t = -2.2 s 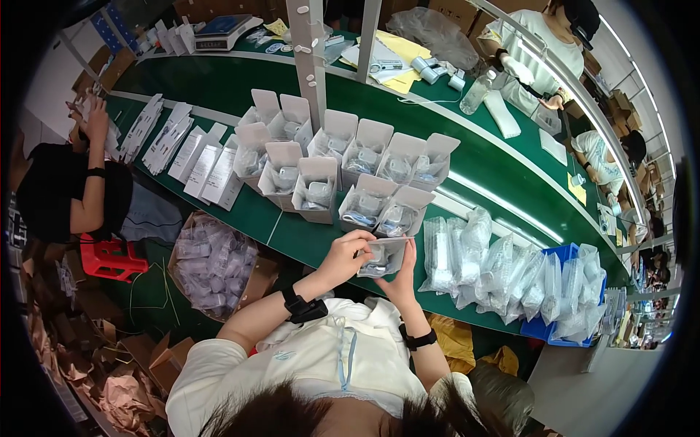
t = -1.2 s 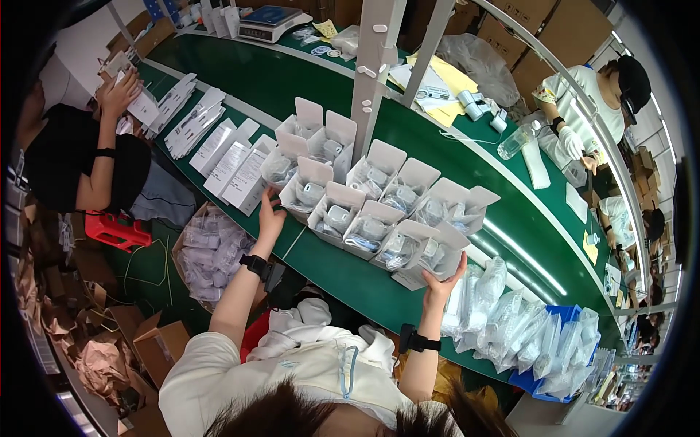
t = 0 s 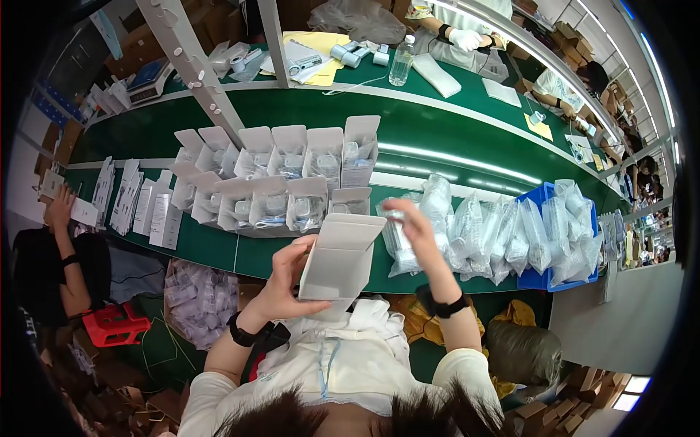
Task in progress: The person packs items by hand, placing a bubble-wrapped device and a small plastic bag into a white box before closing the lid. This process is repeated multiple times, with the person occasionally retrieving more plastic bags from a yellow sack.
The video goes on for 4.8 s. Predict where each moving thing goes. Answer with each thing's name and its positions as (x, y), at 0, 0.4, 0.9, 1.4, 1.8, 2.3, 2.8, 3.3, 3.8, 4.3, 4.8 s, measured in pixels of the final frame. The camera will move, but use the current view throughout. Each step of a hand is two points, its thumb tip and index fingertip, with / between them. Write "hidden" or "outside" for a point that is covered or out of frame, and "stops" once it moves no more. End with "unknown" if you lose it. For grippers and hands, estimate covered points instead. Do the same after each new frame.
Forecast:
white product box: (339, 260) (345, 266) (346, 259) (356, 254) (351, 265) (355, 260) (356, 261) (353, 257) (307, 260) (257, 246) (257, 246)
white product box: hidden hidden hidden hidden hidden hidden hidden hidden (183, 226) (183, 226) (163, 229)
bubble-wrapped device: (435, 202) (436, 202) (396, 243) (359, 257) (349, 269) (352, 266) (352, 265) (328, 262) (303, 258) (253, 244) (253, 244)
small plastic bag with cable: hidden hidden hidden hidden hidden (440, 264) (370, 273) (349, 270) (307, 278) (255, 263) (255, 263)
left hand: (327, 305)/(310, 246) (337, 296)/(339, 270) (362, 274)/(348, 251) (358, 284)/(334, 261) (343, 288)/(336, 264) (343, 281)/(342, 270) (345, 260)/(340, 256) (342, 258)/(337, 255) (291, 255)/(287, 254) (193, 223)/(175, 213) (171, 253)/(141, 239)
right hand: (395, 229)/(389, 206) (435, 183)/(454, 170) (417, 240)/(440, 239) (367, 276)/(371, 257) (432, 280)/(435, 270) (438, 269)/(441, 270) (387, 267)/(396, 260) (353, 280)/(354, 269) (357, 287)/(356, 278) (361, 277)/(358, 269) (362, 275)/(360, 266)

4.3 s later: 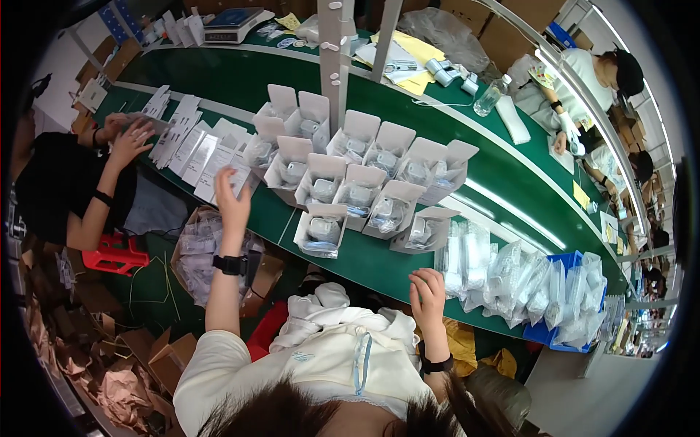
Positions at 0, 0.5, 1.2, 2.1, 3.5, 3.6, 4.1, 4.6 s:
white product box: (233, 180) (213, 181) (448, 278) (427, 268) (419, 275) (418, 274) (419, 270) (383, 269)
bubble-wrapped device: (476, 257) (476, 257) (469, 247) (480, 265) (418, 276) (416, 275) (401, 272) (383, 269)
small plastic bag with cable: hidden hidden hidden hidden (489, 277) (454, 286) (398, 285) (367, 283)
left hand: (253, 185)/(237, 170) (215, 208)/(186, 184) (426, 306)/(454, 273) (427, 290)/(433, 266) (410, 273)/(410, 268) (409, 268)/(409, 264) (407, 265)/(407, 260) (376, 256)/(378, 251)
right hand: (412, 286)/(413, 278) (417, 285)/(419, 276) (464, 250)/(476, 242) (488, 281)/(509, 282) (484, 284)/(491, 285) (459, 292)/(468, 289) (395, 301)/(403, 284) (424, 290)/(427, 277)

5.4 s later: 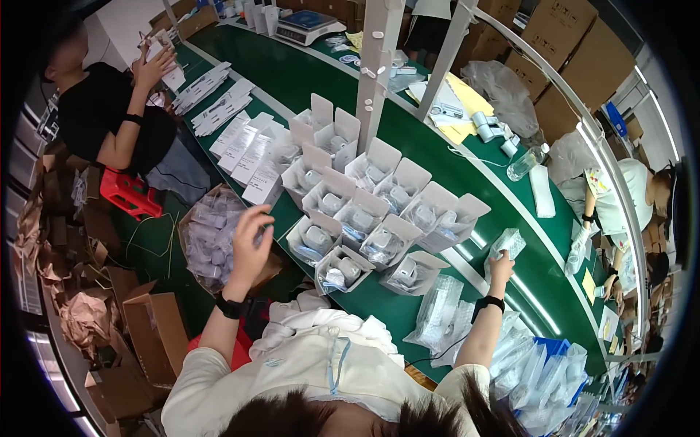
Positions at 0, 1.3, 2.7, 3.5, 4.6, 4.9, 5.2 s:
white product box: (264, 181) (421, 315) (402, 305) (386, 318) (395, 306) stops
bubble-wrapped device: (504, 251) (489, 297) (467, 329) (414, 337) (409, 322) stops
small plastic bag with cable: hidden hidden hidden hidden hidden (413, 362) (429, 349)
left hand: (270, 231)/(269, 221) (397, 347)/(428, 273) (419, 341)/(425, 313) (396, 342)/(414, 323) (391, 319)/(393, 316) (392, 319)/(393, 316) (396, 314)/(397, 310)
right hand: (491, 260)/(502, 251) (422, 346)/(452, 305) (460, 325)/(489, 324) (442, 333)/(446, 325) (403, 339)/(400, 331) (405, 341)/(401, 334) (443, 352)/(454, 345)

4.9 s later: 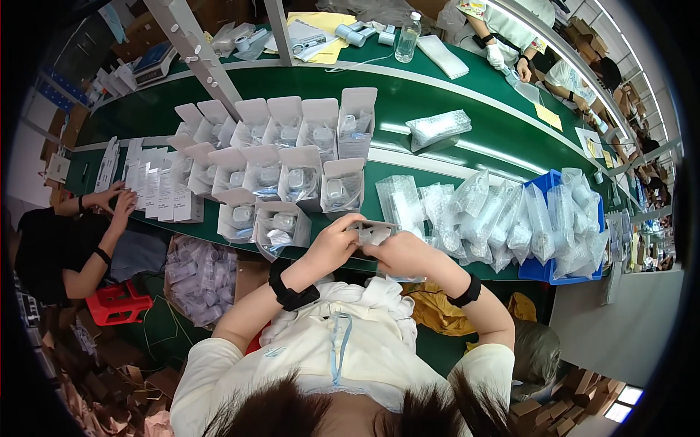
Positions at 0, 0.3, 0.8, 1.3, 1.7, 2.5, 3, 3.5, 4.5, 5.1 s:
white product box: (342, 187) (342, 187) (342, 187) (342, 187) (342, 187) (342, 187) (342, 195) (344, 202) (417, 75) (367, 64)
white product box: (373, 234) (371, 234) (375, 234) (371, 241) (366, 242) (405, 212) (421, 64) (364, 68) (235, 63) (235, 63)
bubble-wrapped device: (373, 236) (372, 237) (369, 240) (367, 242) (365, 245) (395, 221) (374, 117) (362, 68) hidden hidden
bubble-wrapped device: (439, 129) (439, 129) (439, 129) (439, 129) (390, 116) (430, 230) stops
small plastic bag with cable: (405, 273) (404, 250) (363, 248) (362, 256) (361, 261) (385, 239) hidden hidden hidden hidden
left hand: (357, 245)/(354, 241) (358, 238)/(356, 234) (358, 237)/(357, 233) (358, 243)/(359, 235) (362, 265)/(355, 242) (381, 250)/(386, 212) (345, 173)/(350, 150) (346, 178)/(346, 173) (382, 63)/(383, 63) (365, 35)/(365, 15)
right hand: (383, 258)/(375, 253) (421, 246)/(426, 233) (361, 265)/(361, 253) (434, 201)/(436, 180) (389, 129)/(379, 115) (431, 241)/(419, 184) (411, 88)/(431, 71) (361, 96)/(379, 75) (428, 62)/(429, 61) (402, 96)/(397, 88)

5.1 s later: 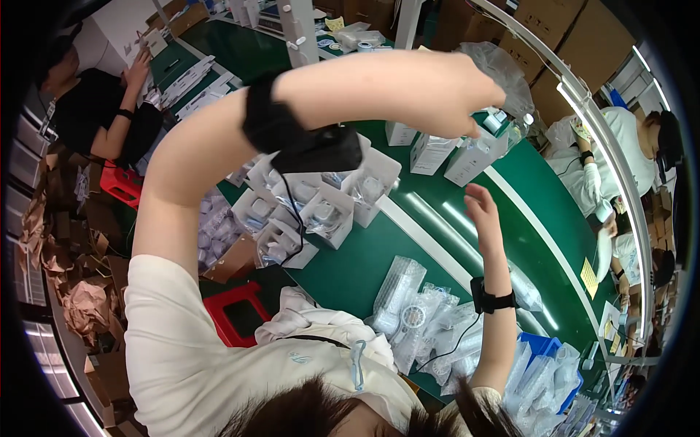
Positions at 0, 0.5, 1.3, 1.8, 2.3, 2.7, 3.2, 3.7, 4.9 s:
white product box: (255, 211) (255, 211) (248, 186) (237, 183) stops
white product box: (284, 245) (284, 245) (281, 225) (261, 219) stops
white product box: hidden hidden (229, 123) (231, 120) (306, 197) (362, 248) (374, 271) (385, 252) (355, 262)
bubble-wrapped device: (264, 206) (264, 206) (253, 188) (244, 184) stops
bubble-wrapped device: (290, 238) (290, 238) (279, 221) (260, 213) stops
bubble-wrapped device: (524, 290) (524, 290) (524, 290) (524, 290) (524, 290) (524, 290) (460, 229) (436, 274) (347, 266)
small plastic bag with cable: (254, 220) (254, 220) (242, 200) (232, 195) stops
small plastic bag with cable: (274, 250) (274, 250) (265, 234) (247, 223) stops
left hand: (462, 126)/(476, 104) (234, 233)/(223, 200) (243, 202)/(245, 183) (227, 138)/(223, 116) (248, 244)/(249, 169) (332, 285)/(346, 223) (349, 303)/(371, 272) (374, 285)/(368, 254) (337, 272)/(340, 264)
right hand: (470, 196)/(472, 184) (319, 288)/(332, 248) (285, 254)/(310, 230) (307, 266)/(326, 251) (288, 300)/(357, 231) (422, 251)/(439, 215) (459, 226)/(474, 210) (454, 283)/(473, 295) (442, 298)/(449, 291)

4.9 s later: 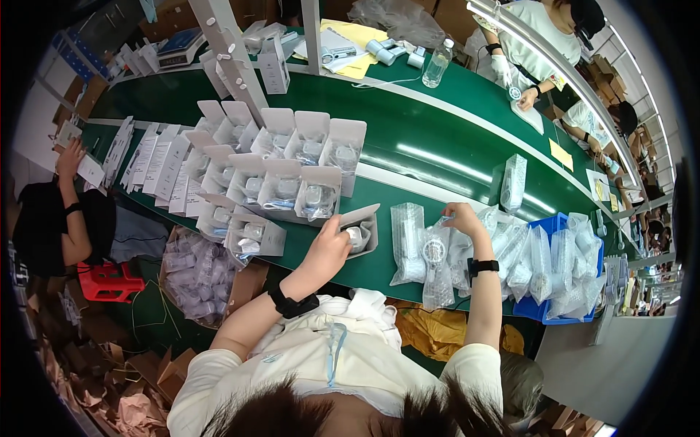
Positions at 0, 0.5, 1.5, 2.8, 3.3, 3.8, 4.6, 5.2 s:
white product box: (359, 232) (364, 230) (390, 157) (377, 154) stops
white product box: hidden hidden (154, 165) (391, 226) (389, 212) (383, 217) (356, 238) (354, 240)
bubble-wrapped device: (355, 237) (360, 230) (385, 156) (374, 153) stops
bubble-wrapped device: (513, 181) (513, 181) (513, 181) (449, 158) (451, 187) (405, 216) (373, 240) (368, 242)
bubble-wrapped device: hidden hidden hidden (513, 175) (513, 175) (513, 175) (482, 172) (452, 179)
small plastic bag with cable: (446, 220) (354, 251) (389, 173) (372, 166) stops
left hand: (349, 249)/(347, 240) (349, 236)/(345, 234) (166, 176)/(145, 157) (390, 262)/(382, 220) (389, 244)/(376, 217) (385, 248)/(363, 225) (352, 268)/(340, 240) (353, 268)/(338, 238)
right hand: (444, 226)/(447, 217) (365, 253)/(361, 246) (382, 180)/(406, 146) (439, 156)/(457, 137) (468, 173)/(474, 165) (393, 229)/(406, 214) (468, 199)/(474, 185) (443, 191)/(452, 179)

